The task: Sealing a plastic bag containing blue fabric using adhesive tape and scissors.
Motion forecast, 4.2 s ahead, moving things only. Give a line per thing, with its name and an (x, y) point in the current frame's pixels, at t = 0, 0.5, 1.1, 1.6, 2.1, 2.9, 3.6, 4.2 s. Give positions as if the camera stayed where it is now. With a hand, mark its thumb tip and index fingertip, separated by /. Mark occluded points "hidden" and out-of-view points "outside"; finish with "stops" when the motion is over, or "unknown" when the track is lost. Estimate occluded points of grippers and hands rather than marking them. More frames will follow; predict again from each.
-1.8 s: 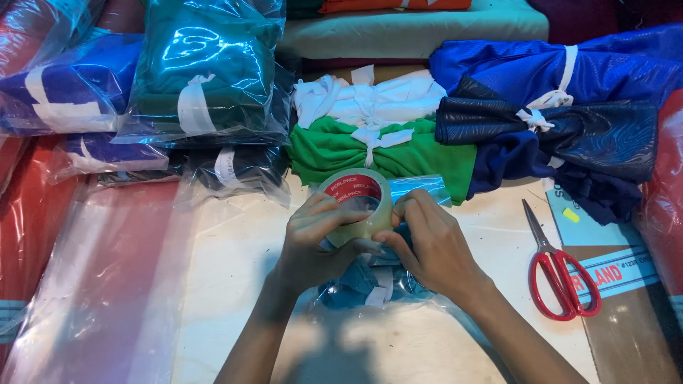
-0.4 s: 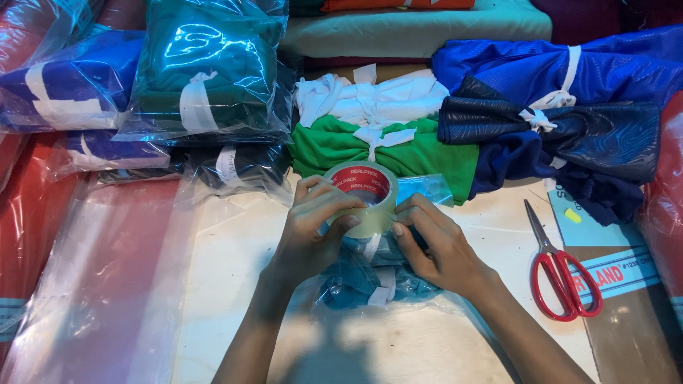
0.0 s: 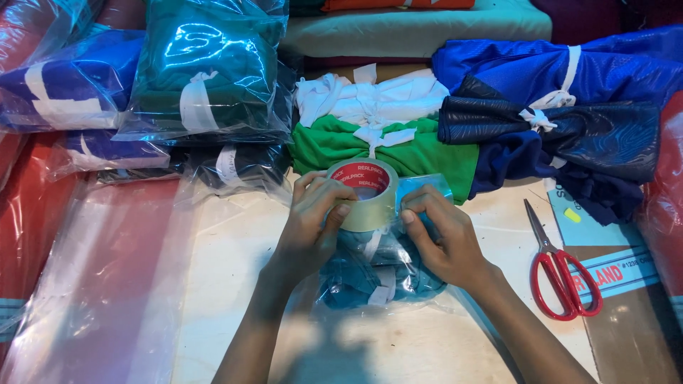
roll of clear adhesive tape: (362, 194) (362, 189) (361, 190) (373, 208) (402, 228) (404, 239) (400, 238) (372, 251)
red-handled scissors: (556, 267) (556, 267) (556, 267) (556, 267) (556, 267) (556, 267) (564, 273) (545, 254)
left hand: (350, 205)/(358, 201) (347, 202)/(355, 197) (346, 205)/(358, 197) (394, 221)/(403, 182) (432, 233)/(442, 196) (418, 230)/(437, 180) (408, 239)/(425, 178) (391, 257)/(415, 192)
right hand: (405, 210)/(404, 224) (401, 211)/(402, 225) (405, 208)/(404, 215) (420, 186)/(421, 189) (431, 153)/(440, 146) (526, 222)/(533, 216) (569, 308)/(570, 256) (550, 280)/(525, 222)

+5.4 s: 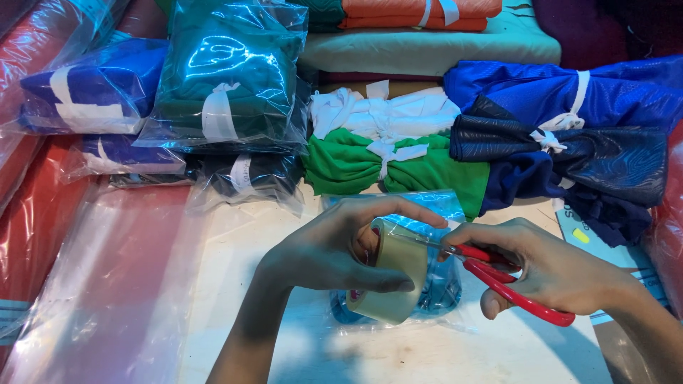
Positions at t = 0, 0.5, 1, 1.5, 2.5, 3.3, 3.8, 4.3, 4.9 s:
roll of clear adhesive tape: (388, 271) (387, 273) (386, 272) (385, 272) (383, 273) (429, 230) (458, 253) (517, 245) (540, 225)
red-handled scissors: (482, 267) (482, 266) (481, 265) (482, 264) (500, 251) (523, 267) (532, 273) (546, 282) (546, 282)
left hand: (409, 284)/(442, 224) (411, 288)/(443, 229) (411, 286)/(443, 227) (409, 286)/(441, 228) (400, 279)/(430, 190) (394, 228)/(397, 133) (418, 220)/(427, 152) (377, 167)/(374, 135) (385, 194)/(394, 171)
right hand: (471, 311)/(440, 257) (462, 296)/(435, 260) (465, 296)/(437, 255) (468, 294)/(439, 258) (497, 265)/(472, 232) (517, 275)/(517, 242) (494, 238)/(487, 188) (553, 236)/(551, 254) (505, 223)/(492, 218)

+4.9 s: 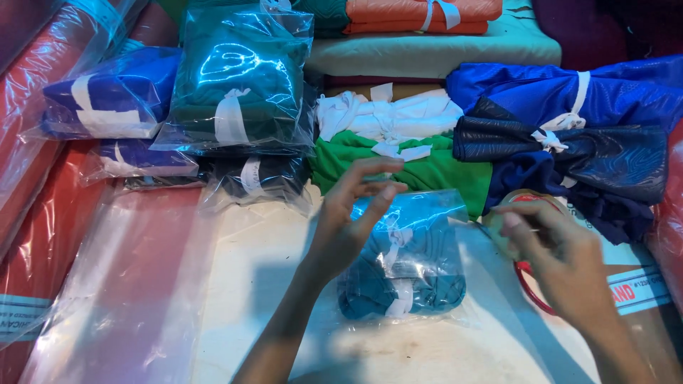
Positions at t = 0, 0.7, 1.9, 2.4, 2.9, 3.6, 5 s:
clear plastic bag of teal-blue fabric: (401, 259) (401, 259) (407, 251) (409, 246) (410, 234) (411, 204) (387, 204)
cut strip of clear tape: hidden (430, 196) (495, 192) (502, 187) (513, 192) (500, 197) (441, 235)
left hand: (392, 191)/(401, 169) (409, 227)/(432, 202) (392, 217)/(383, 190) (385, 189)/(380, 176) (429, 182)/(420, 184) (466, 141)/(444, 144) (407, 278)/(409, 249)
right hand: (509, 219)/(495, 215) (454, 183)/(413, 219) (438, 226)/(498, 179) (444, 248)/(507, 185) (466, 239)/(519, 186) (446, 234)/(504, 185) (469, 234)/(451, 233)

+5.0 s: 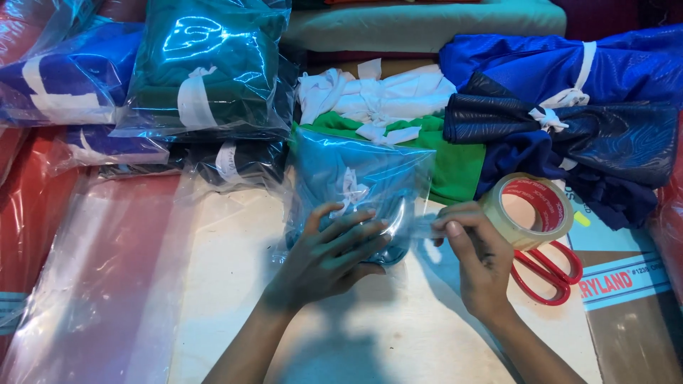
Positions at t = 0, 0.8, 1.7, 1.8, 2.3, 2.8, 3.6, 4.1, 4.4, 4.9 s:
clear plastic bag of teal-blue fabric: (357, 197) (355, 201) (362, 203) (364, 205) (382, 219) (391, 222) (383, 230) (385, 234) (383, 234) (389, 240)
cut strip of clear tape: (425, 226) (430, 223) (454, 190) (466, 191) (485, 268) (439, 270) (409, 312) (406, 327) (405, 328) (407, 339)
left hand: (389, 272)/(390, 241) (393, 275)/(396, 253) (399, 300)/(408, 258) (384, 255)/(409, 254) (390, 288)/(402, 255) (373, 261)/(389, 247) (369, 297)/(366, 279) (372, 305)/(370, 284) (375, 304)/(367, 286) (365, 311)/(362, 271)
right hand: (453, 226)/(436, 224) (446, 215)/(431, 215) (417, 228)/(462, 183) (419, 227)/(469, 180) (442, 264)/(521, 266) (422, 260)/(437, 267) (410, 318)/(416, 309) (402, 321)/(409, 323) (399, 322)/(410, 323) (397, 332)/(407, 338)

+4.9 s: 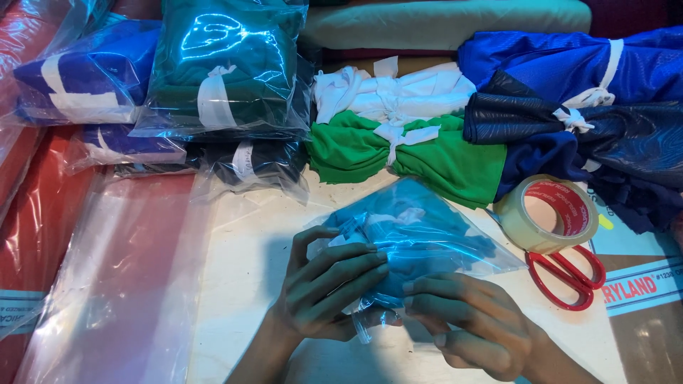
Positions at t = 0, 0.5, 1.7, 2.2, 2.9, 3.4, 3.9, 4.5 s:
clear plastic bag of teal-blue fabric: (411, 240) (407, 234) (410, 238) (393, 235) stops
cut strip of clear tape: (429, 341) (429, 346) (439, 330) (411, 279) (413, 249) (410, 252) (409, 252) (415, 256)
left hand: (388, 313)/(385, 272) (385, 306)/(400, 297) (401, 304)/(395, 282) (406, 308)/(402, 300) (385, 300)/(395, 302) (401, 300)/(395, 296) (400, 302)/(397, 301) (397, 305)/(388, 305)
right hand: (418, 334)/(430, 340) (408, 326)/(425, 327) (425, 314)/(453, 322) (430, 276)/(413, 271) (418, 275)/(410, 218) (412, 281)/(406, 224) (413, 297)/(408, 219) (421, 284)/(418, 234)

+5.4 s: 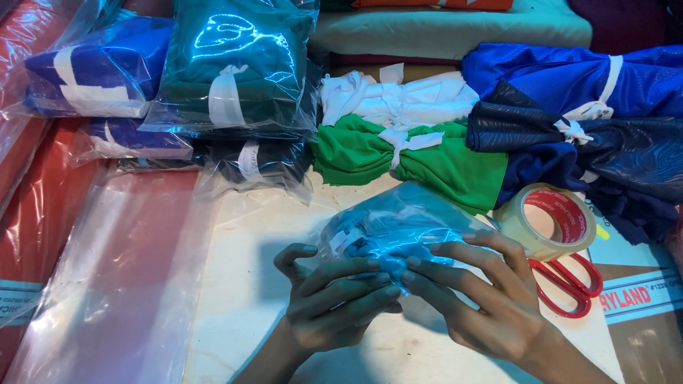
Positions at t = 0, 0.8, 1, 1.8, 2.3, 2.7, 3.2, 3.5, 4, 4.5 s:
clear plastic bag of teal-blue fabric: (403, 235) (406, 237) (404, 237) (410, 240) (412, 244) (427, 244) (378, 168) (421, 177) (409, 232) (415, 234)
left hand: (396, 297)/(397, 294) (389, 301)/(395, 298) (390, 302)/(394, 297) (395, 304)/(400, 303) (399, 310)/(397, 307) (407, 314)/(396, 239) (329, 230)/(320, 183) (240, 193)/(327, 174) (361, 218)/(362, 196) (381, 224)/(365, 184)
right hand: (426, 287)/(405, 275) (415, 295)/(418, 284) (415, 290)/(413, 279) (434, 289)/(423, 291) (436, 287)/(424, 290) (470, 264)/(442, 260) (460, 250)/(486, 188) (488, 210)/(460, 199) (474, 200)/(460, 226) (484, 204)/(474, 206)

